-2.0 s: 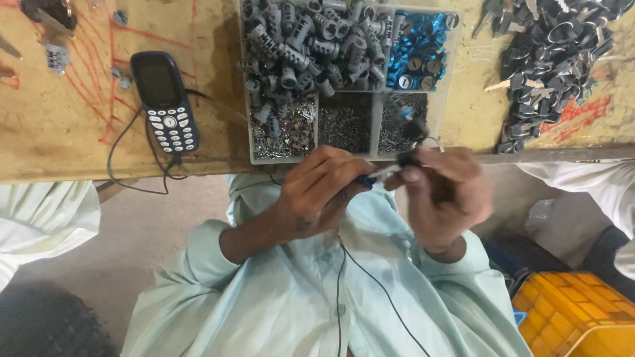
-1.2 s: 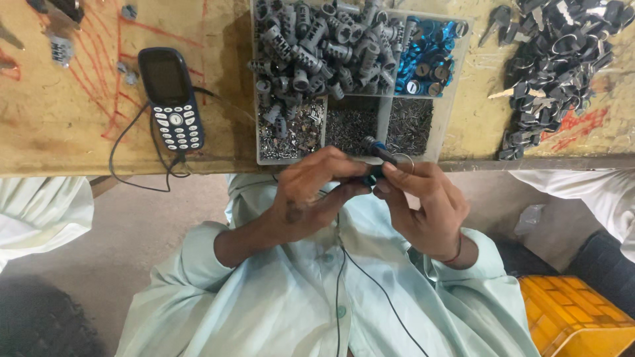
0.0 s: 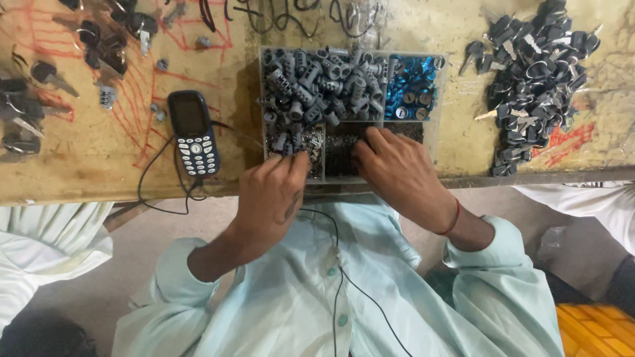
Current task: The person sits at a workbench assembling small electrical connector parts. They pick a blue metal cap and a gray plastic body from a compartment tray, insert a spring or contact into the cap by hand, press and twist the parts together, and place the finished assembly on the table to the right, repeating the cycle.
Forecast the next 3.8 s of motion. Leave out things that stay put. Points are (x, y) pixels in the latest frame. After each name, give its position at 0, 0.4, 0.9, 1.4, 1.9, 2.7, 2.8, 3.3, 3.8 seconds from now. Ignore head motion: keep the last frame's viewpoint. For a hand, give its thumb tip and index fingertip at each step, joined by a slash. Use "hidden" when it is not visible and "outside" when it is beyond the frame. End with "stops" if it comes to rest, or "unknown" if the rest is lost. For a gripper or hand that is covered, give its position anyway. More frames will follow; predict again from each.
left hand: (301, 177)/(302, 169) (304, 181)/(307, 164) (346, 174)/(351, 158) (351, 179)/(355, 164) (350, 182)/(350, 174) (368, 182)/(368, 176) (366, 180)/(370, 174) (353, 189)/(356, 182) (345, 193)/(346, 185)
right hand: (358, 165)/(366, 157) (357, 160)/(358, 152) (363, 169)/(352, 173) (366, 173)/(354, 178) (363, 174)/(364, 160) (386, 179)/(390, 170) (375, 182)/(382, 174) (367, 191)/(372, 186) (364, 191)/(365, 187)

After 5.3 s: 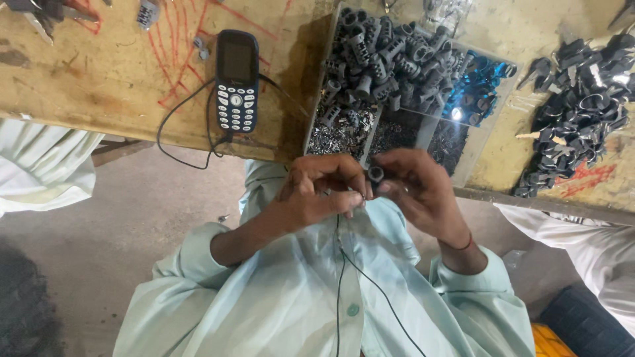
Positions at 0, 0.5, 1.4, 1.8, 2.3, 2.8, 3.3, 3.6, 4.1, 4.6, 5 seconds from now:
black-headed keys on a ring: (540, 71) (540, 71) (540, 71) (540, 71) (540, 71) (540, 71) (547, 107) (557, 148) (544, 152) (532, 156) (523, 159)
gray slotted cylinder body: (375, 174) (376, 188) (393, 187) (401, 187) (390, 194) (389, 191) (388, 188) (391, 191) (455, 163) (526, 130) (526, 130)
blue metal cap: hidden hidden (478, 117) (407, 188) (405, 188) (402, 189) (399, 189) (404, 192) (407, 200) (523, 140) (523, 140)
left hand: (357, 200)/(363, 196) (378, 193)/(372, 190) (407, 202)/(412, 194) (410, 196)/(420, 188) (411, 199)/(432, 176) (409, 209)/(433, 191) (403, 196)/(417, 177) (416, 195)/(431, 178) (416, 204)/(434, 188) (373, 159)/(372, 148) (360, 161)/(361, 153)
right hand: (378, 183)/(379, 154) (402, 187)/(391, 176) (491, 120)/(492, 119) (443, 197)/(436, 186) (416, 190)/(430, 178) (422, 206)/(430, 183) (530, 105)/(550, 105) (556, 137)/(557, 135) (437, 202)/(442, 166) (494, 158)/(502, 143) (415, 160)/(421, 154)

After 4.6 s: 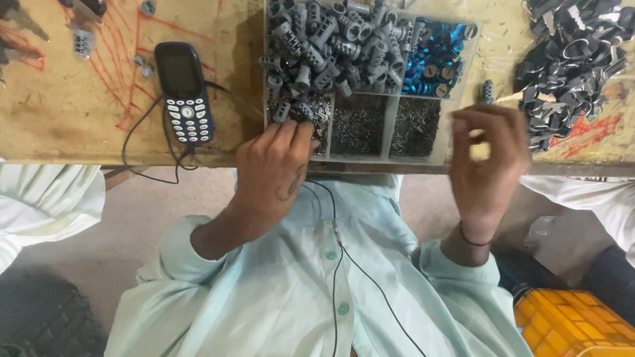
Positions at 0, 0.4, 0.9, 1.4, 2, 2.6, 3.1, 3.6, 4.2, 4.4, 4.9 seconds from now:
left hand: (312, 146)/(306, 135) (299, 150)/(296, 142) (307, 148)/(300, 141) (357, 159)/(362, 142) (346, 173)/(359, 154) (358, 173)/(364, 171) (356, 166)/(355, 161) (361, 167)/(363, 160) (347, 168)/(350, 162) (340, 167)/(343, 159) (311, 194)/(317, 191)
right hand: (444, 124)/(448, 107) (359, 141)/(362, 133) (384, 128)/(383, 124) (378, 154)/(376, 151) (371, 159)/(374, 153) (370, 170)/(363, 146) (423, 132)/(428, 128) (375, 169)/(380, 165) (364, 168)/(368, 163) (359, 168)/(366, 164) (311, 142)/(315, 129)

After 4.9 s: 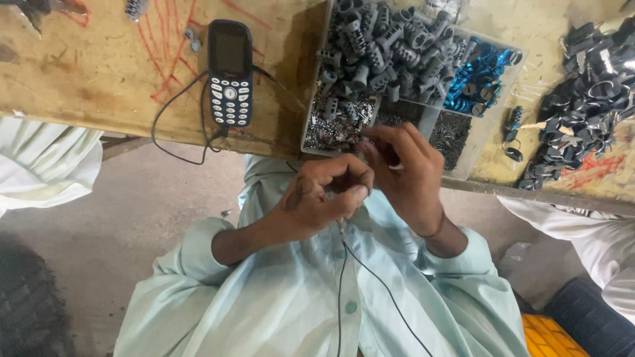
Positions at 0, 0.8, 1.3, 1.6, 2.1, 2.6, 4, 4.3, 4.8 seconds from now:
gray slotted cylinder body: (365, 149) (371, 151) (392, 169) (396, 172) (402, 177) (402, 171) hidden hidden (430, 179)
left hand: (363, 194)/(366, 192) (358, 166)/(360, 163) (382, 173)/(374, 172) (391, 175)/(379, 174) (395, 176)/(381, 177) (398, 166)/(389, 166) (417, 189)/(433, 182) (418, 189)/(444, 174) (433, 189)/(450, 167)
right hand: (363, 143)/(371, 132) (372, 161)/(378, 139) (401, 164)/(395, 151) (411, 174)/(405, 157) (404, 179)/(407, 161) (411, 174)/(414, 159) (448, 191)/(437, 178) (431, 190)/(434, 159) (518, 160)/(529, 155)

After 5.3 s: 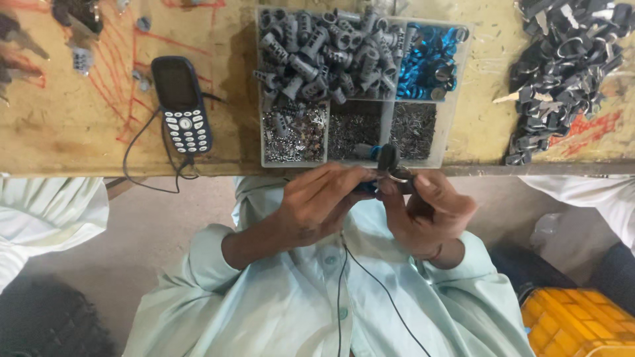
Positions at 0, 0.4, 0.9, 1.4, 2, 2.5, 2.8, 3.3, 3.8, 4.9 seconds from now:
black-headed keys on a ring: (395, 171) (379, 169) (371, 172) (366, 169) hidden hidden hidden hidden hidden hidden
blue metal cap: (376, 153) (366, 152) (354, 151) (349, 152) hidden hidden hidden hidden hidden hidden
blue metal cap: (373, 186) (369, 188) (358, 193) (352, 189) hidden hidden hidden hidden hidden hidden
left hand: (363, 193)/(364, 169) (359, 198)/(362, 175) (349, 197)/(359, 176) (343, 197)/(348, 176) (320, 213)/(316, 202) (291, 174)/(300, 154) (308, 164)/(303, 155) (324, 167)/(329, 154) (349, 184)/(353, 174) (345, 190)/(347, 182)
right hand: (387, 184)/(431, 178) (357, 199)/(374, 176) (348, 198)/(378, 189) (348, 195)/(369, 184) (469, 146)/(548, 97) (357, 157)/(366, 149) (354, 144)/(353, 138) (354, 161)/(354, 154) (370, 181)/(363, 177) (402, 155)/(405, 147)

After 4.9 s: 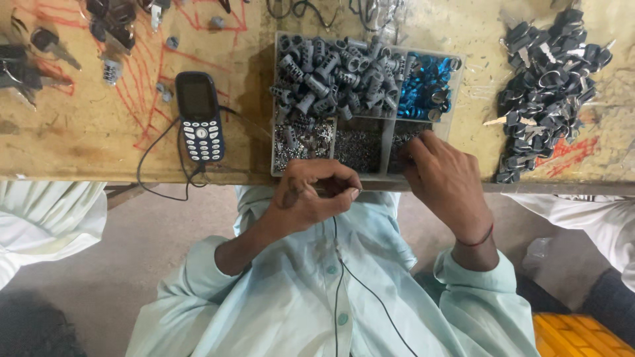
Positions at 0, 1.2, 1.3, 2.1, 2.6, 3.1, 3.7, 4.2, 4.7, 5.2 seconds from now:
gray slotted cylinder body: hidden hidden hidden hidden (354, 164) (357, 187) (359, 194) (377, 192) (376, 185) (375, 180)
left hand: (354, 194)/(356, 187) (347, 184)/(349, 175) (347, 185)/(349, 176) (336, 238)/(337, 236) (325, 205)/(326, 197) (347, 193)/(342, 191) (356, 201)/(348, 204) (374, 205)/(372, 184) (372, 215)/(376, 203) (368, 191)/(373, 184)
right hand: (406, 165)/(409, 157) (363, 184)/(367, 179) (359, 184)/(372, 177) (289, 152)/(300, 135) (356, 171)/(356, 154) (362, 185)/(360, 170) (377, 195)/(366, 187) (380, 195)/(384, 174) (421, 110)/(431, 103) (441, 113)/(445, 101)

